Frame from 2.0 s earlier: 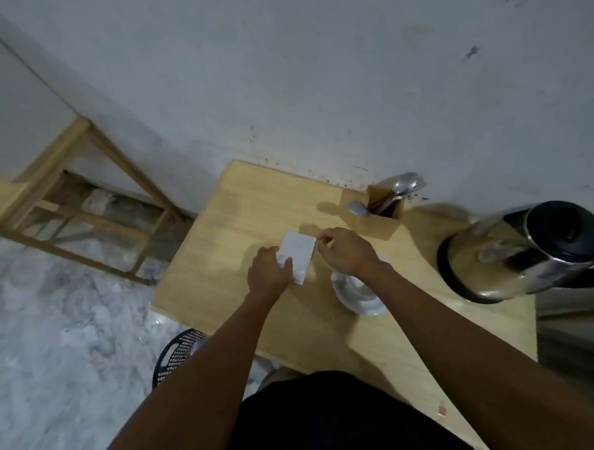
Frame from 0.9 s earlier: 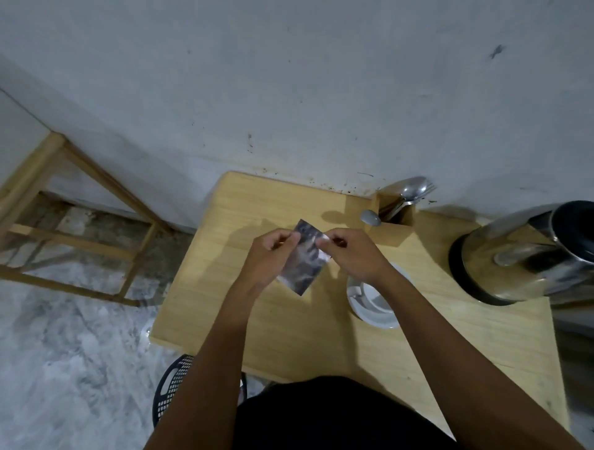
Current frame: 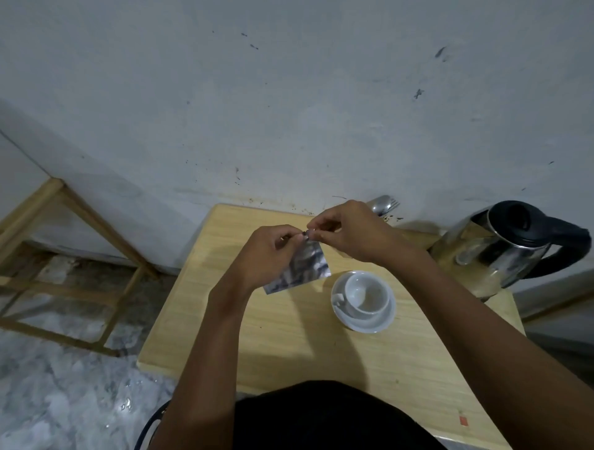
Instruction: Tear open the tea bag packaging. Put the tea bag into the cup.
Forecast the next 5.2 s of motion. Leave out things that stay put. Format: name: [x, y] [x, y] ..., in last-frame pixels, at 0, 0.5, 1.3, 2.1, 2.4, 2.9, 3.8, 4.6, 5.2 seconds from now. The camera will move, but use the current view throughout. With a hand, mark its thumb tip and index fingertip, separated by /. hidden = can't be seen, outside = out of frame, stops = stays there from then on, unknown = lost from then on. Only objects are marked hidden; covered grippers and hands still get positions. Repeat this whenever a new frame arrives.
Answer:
silver foil tea packet: [299, 265] [304, 251] [304, 262] [311, 268] [309, 267] [306, 270] [287, 262] [281, 269] [337, 279]
narrow silver foil strip: hidden hidden hidden hidden hidden hidden [350, 258] [302, 291] [302, 291]
left hand: [300, 235]/[309, 242] [300, 221]/[308, 230] [299, 218]/[312, 230] [308, 221]/[320, 231] [308, 228]/[319, 236] [306, 232]/[316, 235] [273, 226]/[287, 232] [270, 241]/[278, 238] [332, 267]/[330, 272]
right hand: [309, 233]/[308, 228] [307, 223]/[309, 224] [322, 224]/[315, 228] [324, 225]/[320, 228] [320, 232]/[317, 232] [323, 236]/[320, 240] [363, 245]/[360, 247] [318, 246]/[309, 251] [356, 276]/[367, 260]

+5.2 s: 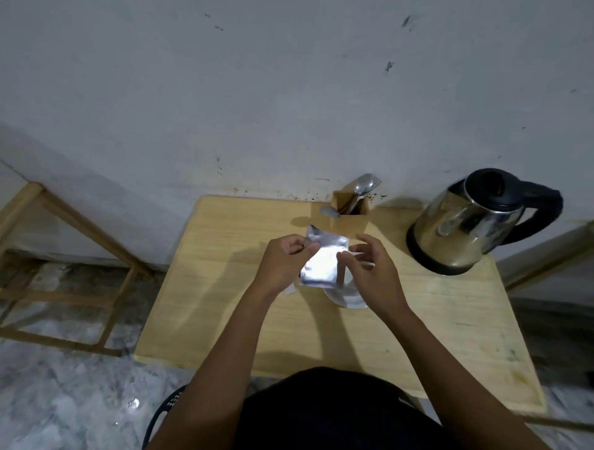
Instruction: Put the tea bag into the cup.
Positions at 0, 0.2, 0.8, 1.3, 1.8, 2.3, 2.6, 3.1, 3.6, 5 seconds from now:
silver foil tea packet: [323, 259] [345, 267] [364, 265] [367, 259] [360, 262] [360, 258] stops
left hand: [316, 247]/[316, 253] [333, 252]/[327, 262] [339, 250]/[337, 262] [328, 278]/[329, 272] [327, 278]/[331, 273] [336, 261]/[337, 257] [339, 261]/[339, 261] [340, 260]/[339, 259] [347, 258]/[343, 257] [351, 259]/[349, 264]
right hand: [341, 254]/[351, 238] [344, 295]/[367, 259] [386, 287]/[386, 281] [391, 262]/[387, 260] [381, 260]/[378, 257] [381, 258]/[377, 254] [379, 256]/[377, 253] [377, 257]/[375, 252] [376, 256]/[372, 253] [377, 255]/[378, 253]

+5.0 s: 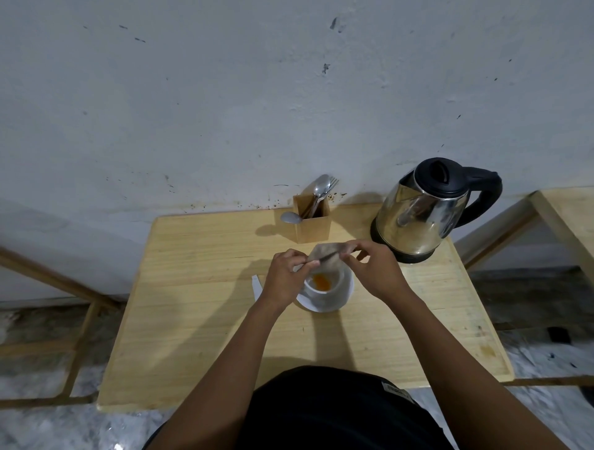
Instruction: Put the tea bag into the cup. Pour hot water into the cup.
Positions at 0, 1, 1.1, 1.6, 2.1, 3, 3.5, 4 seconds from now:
silver foil tea packet: [327, 257] [328, 255] [324, 254] [321, 253] [304, 267] [261, 290] [262, 290] [257, 291]
left hand: [317, 262]/[316, 267] [318, 259]/[316, 262] [317, 260]/[315, 263] [306, 252]/[301, 243] [300, 271]/[300, 281] [257, 299]/[237, 291] [269, 302]/[260, 289] [300, 279]/[296, 272]
right hand: [341, 255]/[341, 253] [340, 253]/[339, 253] [338, 254]/[338, 254] [341, 258]/[338, 253] [335, 266]/[325, 253] [310, 280]/[326, 247] [306, 286]/[327, 253] [342, 263]/[341, 257]

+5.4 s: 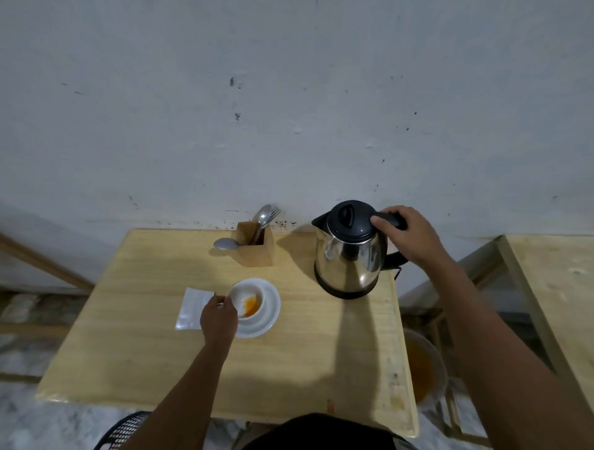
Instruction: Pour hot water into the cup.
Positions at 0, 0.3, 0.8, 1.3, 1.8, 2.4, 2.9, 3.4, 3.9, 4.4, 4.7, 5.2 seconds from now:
steel electric kettle with black lid: [351, 249] [352, 247] [351, 247] [331, 245] [307, 268] [302, 279] [303, 279] [310, 280] stops
left hand: [226, 300]/[234, 307] [227, 297]/[231, 303] [230, 297]/[233, 302] [228, 304]/[235, 300] [226, 303]/[229, 298] stops
right hand: [372, 218]/[377, 218] [373, 217]/[397, 236] [372, 222]/[402, 238] [336, 213]/[381, 222] [275, 234]/[324, 230] [250, 255]/[291, 238] [251, 253]/[291, 236] [257, 255]/[297, 237] [259, 256]/[300, 237] [260, 259]/[298, 236] [258, 258]/[296, 235] [259, 255]/[295, 232]

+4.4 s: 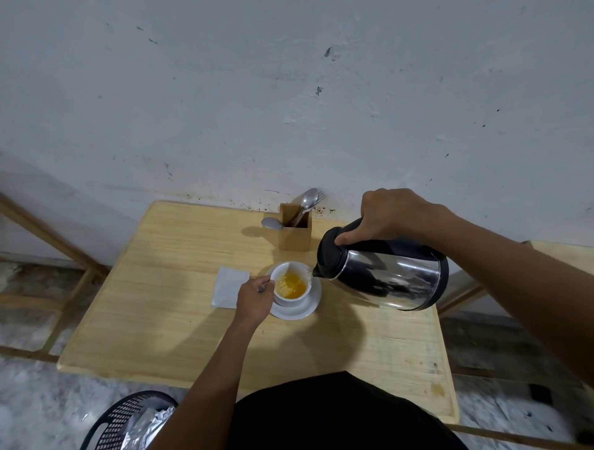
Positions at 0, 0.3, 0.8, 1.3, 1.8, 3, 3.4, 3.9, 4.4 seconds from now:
steel electric kettle with black lid: [381, 268] [382, 268] [383, 265] [382, 263] [378, 264] [401, 238] stops
left hand: [271, 282]/[272, 278] [273, 281]/[272, 277] [273, 281]/[272, 277] [273, 281]/[273, 277] [273, 282]/[273, 278] [270, 281]/[274, 286] stops
right hand: [335, 239]/[378, 219] [334, 238]/[376, 218] [336, 235]/[377, 215] [336, 233]/[377, 215] [345, 227]/[390, 222] [446, 205]/[465, 236] [448, 206]/[468, 234] [445, 197]/[462, 225] [453, 201]/[465, 231]

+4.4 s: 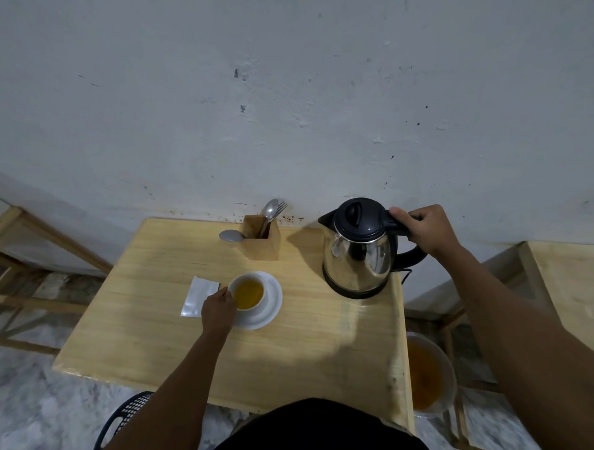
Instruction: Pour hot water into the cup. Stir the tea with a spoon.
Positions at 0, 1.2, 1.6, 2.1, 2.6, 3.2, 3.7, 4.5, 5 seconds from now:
metal spoon: [236, 237] [236, 237] [236, 236] [244, 209] [270, 277] [264, 317] [268, 307] [247, 288] [236, 290]
right hand: [390, 206]/[418, 236] [248, 246]/[252, 242] [238, 239]/[242, 235] [240, 208]/[242, 203] [267, 262]/[262, 274] [261, 307]/[254, 314] [272, 318]/[266, 313] [260, 285]/[262, 288] [245, 283]/[254, 281]

